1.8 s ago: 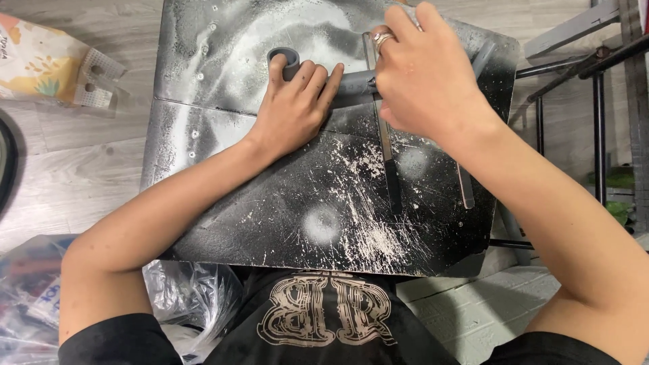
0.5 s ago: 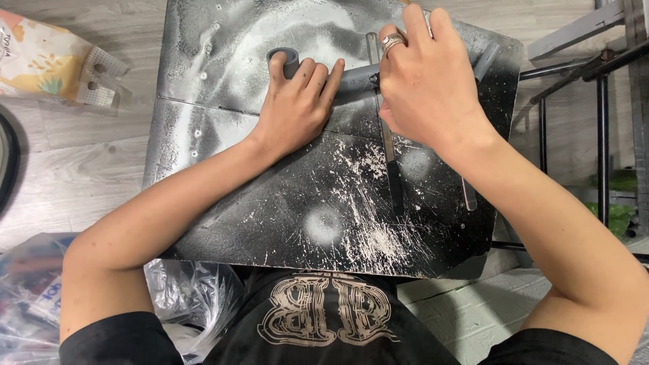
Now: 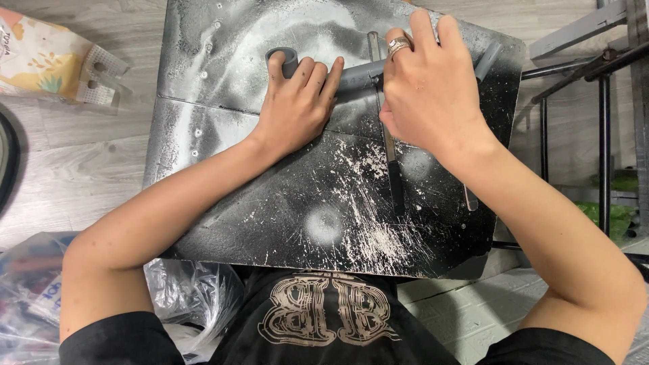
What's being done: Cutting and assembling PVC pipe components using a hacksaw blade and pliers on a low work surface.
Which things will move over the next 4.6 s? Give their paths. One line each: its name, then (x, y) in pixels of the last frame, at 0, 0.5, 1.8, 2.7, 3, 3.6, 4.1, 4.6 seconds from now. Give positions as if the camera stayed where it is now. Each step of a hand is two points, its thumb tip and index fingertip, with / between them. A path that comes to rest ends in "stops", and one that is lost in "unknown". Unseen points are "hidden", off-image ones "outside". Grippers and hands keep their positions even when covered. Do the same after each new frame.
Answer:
grey PVC pipe with elbow: (353, 79) (351, 77) (347, 66) (348, 64) (351, 69) (351, 74) stops
blue-handled cutting pliers: (381, 80) (378, 79) (391, 71) (379, 88) (389, 98) (428, 108) (400, 105) (394, 93)
left hand: (328, 89)/(336, 54) (333, 86)/(332, 57) (330, 76)/(330, 43) (324, 76)/(335, 43) (337, 78)/(335, 48) (335, 86)/(335, 53) (329, 81)/(340, 61) (332, 87)/(339, 58)
right hand: (395, 89)/(408, 60) (385, 89)/(406, 65) (394, 74)/(417, 50) (381, 89)/(403, 71) (390, 95)/(398, 77) (428, 112)/(419, 93) (394, 112)/(397, 86) (390, 93)/(404, 64)

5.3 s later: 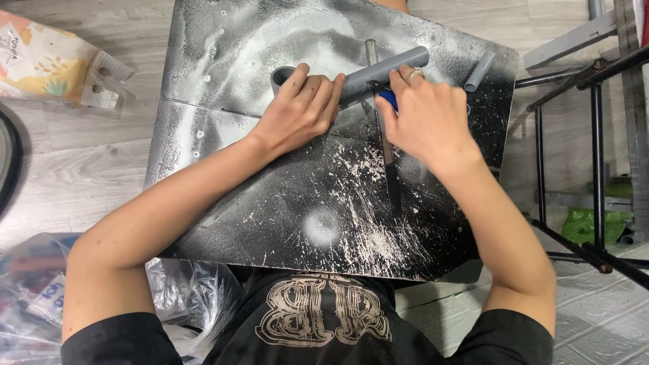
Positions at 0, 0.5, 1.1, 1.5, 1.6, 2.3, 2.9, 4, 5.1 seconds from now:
grey PVC pipe with elbow: (352, 84) (349, 83) (350, 81) (348, 79) (348, 79) (347, 78) (351, 78) (352, 76) (345, 71)
blue-handled cutting pliers: (386, 96) (393, 92) (382, 89) (384, 90) (382, 90) (384, 87) (386, 85) (381, 91) (413, 95)
left hand: (330, 92)/(341, 69) (334, 94)/(337, 69) (331, 91)/(338, 66) (333, 90)/(336, 66) (335, 91)/(336, 65) (336, 88)/(333, 64) (337, 90)/(338, 61) (342, 88)/(335, 59) (332, 85)/(326, 54)
right hand: (382, 96)/(402, 69) (387, 88)/(400, 76) (386, 83)/(400, 80) (383, 82)/(399, 76) (382, 82)/(401, 80) (379, 74)/(404, 92) (384, 74)/(408, 80) (387, 78)/(400, 78) (391, 87)/(408, 75)

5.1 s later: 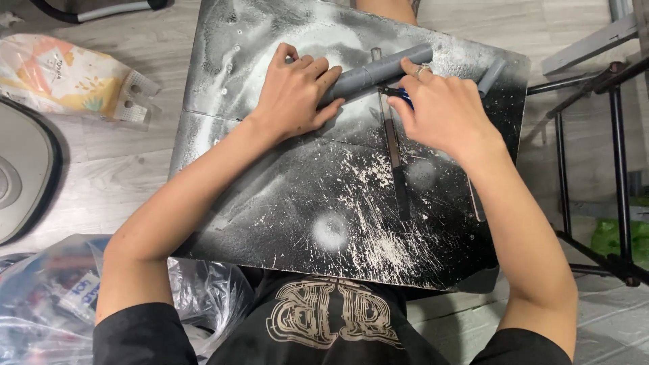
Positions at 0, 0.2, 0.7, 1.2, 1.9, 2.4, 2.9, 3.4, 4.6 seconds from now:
grey PVC pipe with elbow: (353, 81) (353, 85) (351, 83) (348, 82) (347, 74) (374, 98) (372, 137) stops
blue-handled cutting pliers: (399, 94) (393, 87) (383, 86) (378, 84) (413, 94) (434, 155) stops
left hand: (340, 95)/(335, 66) (343, 98)/(338, 69) (333, 95)/(336, 68) (331, 91)/(333, 68) (324, 76)/(328, 46) (365, 98)/(371, 77) (381, 140)/(387, 123) (379, 138)/(376, 141) (380, 164)/(384, 150)
right hand: (397, 96)/(414, 84) (390, 88)/(409, 81) (381, 87)/(397, 80) (382, 85)/(397, 84) (405, 94)/(409, 84) (416, 138)/(447, 129) (398, 152)/(411, 137) (397, 157)/(406, 143) (387, 173)/(398, 152)

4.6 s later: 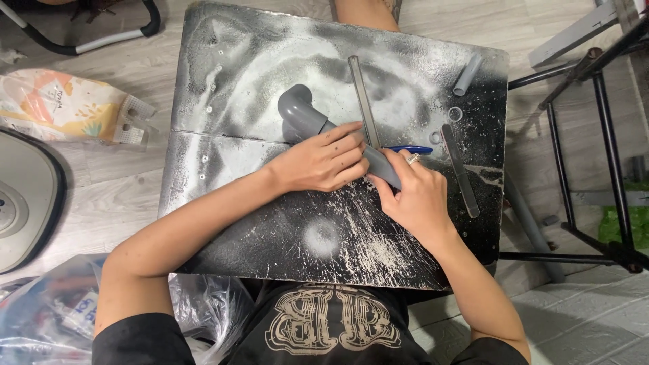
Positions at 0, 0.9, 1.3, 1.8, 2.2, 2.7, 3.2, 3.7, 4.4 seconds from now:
grey PVC pipe with elbow: (350, 144) (352, 134) (353, 131) (354, 125) (353, 122) (351, 124) (353, 124) (361, 114) (395, 100)
left hand: (359, 167)/(364, 152) (362, 162)/(364, 153) (358, 168)/(363, 156) (352, 167)/(355, 162) (355, 157)/(355, 158) (350, 157)/(353, 150) (346, 156)/(345, 150) (347, 143)/(347, 137) (343, 121)/(349, 130)
right hand: (373, 174)/(383, 152) (369, 175)/(376, 159) (372, 176)/(372, 167) (373, 173)/(366, 178) (372, 173)/(365, 176) (372, 175)/(364, 170) (374, 171)/(362, 178) (376, 169)/(367, 164) (392, 160)/(387, 158)

